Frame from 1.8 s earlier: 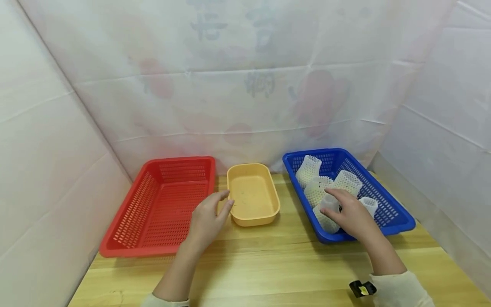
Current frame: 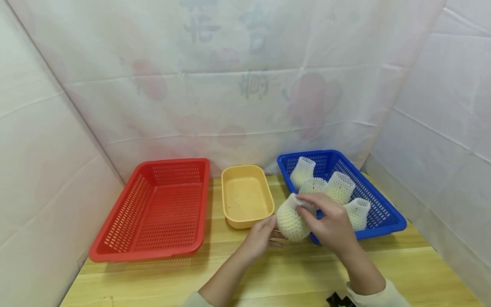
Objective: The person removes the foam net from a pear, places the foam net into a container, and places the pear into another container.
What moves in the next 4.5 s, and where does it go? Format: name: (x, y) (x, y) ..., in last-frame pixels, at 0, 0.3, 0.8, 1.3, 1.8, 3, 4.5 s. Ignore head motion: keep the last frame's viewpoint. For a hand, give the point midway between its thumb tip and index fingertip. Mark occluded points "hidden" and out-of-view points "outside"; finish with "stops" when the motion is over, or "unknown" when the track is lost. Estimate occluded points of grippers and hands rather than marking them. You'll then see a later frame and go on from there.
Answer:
yellow pear: (292, 223) (272, 224) (258, 230) (254, 240) (255, 249) stops
white foam net: (293, 218) (273, 221) (258, 226) (255, 236) (255, 246) stops
left hand: (285, 220) (269, 216) (255, 222) (249, 227) (248, 235) (258, 241) (257, 241)
right hand: (301, 207) (276, 213) (261, 220) (258, 231) (255, 239) (258, 242) (258, 243)

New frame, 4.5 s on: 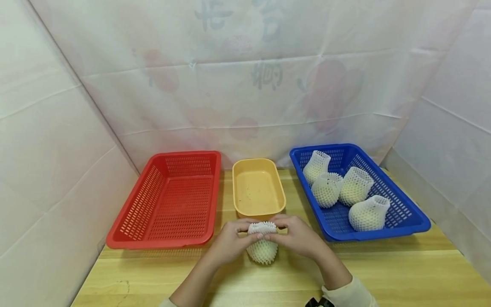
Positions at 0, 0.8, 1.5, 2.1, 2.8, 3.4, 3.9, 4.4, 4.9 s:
white foam net: (262, 243) (262, 242) (262, 239) (262, 237) (262, 235) (263, 233) (263, 231) (262, 226) (262, 223)

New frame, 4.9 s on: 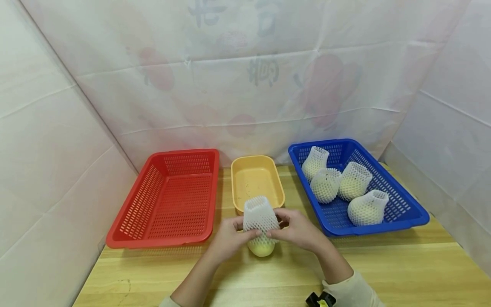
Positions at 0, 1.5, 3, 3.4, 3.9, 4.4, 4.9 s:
white foam net: (261, 220) (257, 211) (255, 193) (253, 188) (255, 187) (256, 191) (255, 192)
left hand: (264, 232) (262, 227) (248, 186) (245, 183) (242, 185) (248, 193) (263, 204)
right hand: (269, 229) (268, 221) (272, 190) (273, 183) (275, 179) (274, 184) (267, 194)

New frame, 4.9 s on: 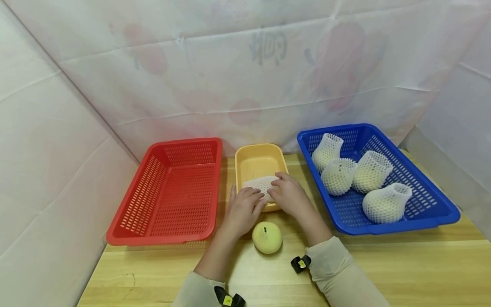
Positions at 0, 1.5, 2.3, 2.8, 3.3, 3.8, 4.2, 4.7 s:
yellow pear: (267, 237) (267, 237) (267, 237) (267, 237) (267, 237) (267, 239) (267, 237) (272, 225)
white foam net: (260, 187) (248, 190) (242, 198) (244, 201) (259, 204) (257, 214) stops
left hand: (269, 199) (268, 201) (268, 205) (268, 204) (268, 204) (265, 198) (271, 200) (277, 206)
right hand: (273, 188) (265, 195) (262, 198) (263, 197) (266, 224) (266, 240) (267, 235) (273, 215)

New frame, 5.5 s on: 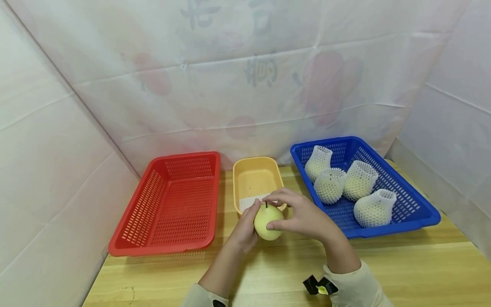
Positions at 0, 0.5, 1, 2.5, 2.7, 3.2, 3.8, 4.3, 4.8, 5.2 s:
yellow pear: (269, 223) (270, 211) (270, 212) (187, 212) (187, 218) (196, 229) stops
left hand: (270, 206) (271, 198) (271, 203) (194, 209) (193, 215) (204, 230) (206, 230) (206, 221) (215, 200) (270, 207)
right hand: (269, 216) (270, 209) (271, 207) (211, 229) (210, 239) (212, 244) (212, 243) (221, 236) (264, 211) (321, 192)

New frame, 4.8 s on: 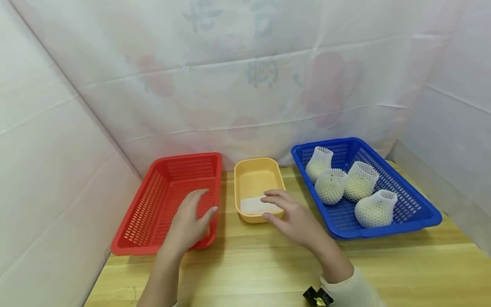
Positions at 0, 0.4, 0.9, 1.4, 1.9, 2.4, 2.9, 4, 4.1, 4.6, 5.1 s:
pear wrapped in white foam net: (375, 210) (375, 210) (375, 209) (375, 210) (373, 210) (372, 209) (362, 204) (317, 215) (316, 215) (307, 218) (302, 222)
left hand: (216, 200) (271, 207) (333, 222) (342, 235) (343, 237) unknown
right hand: (265, 211) (321, 192) (381, 188) (380, 195) (379, 197) (379, 194) (376, 187) (324, 203) (324, 203) (320, 206) (315, 213)

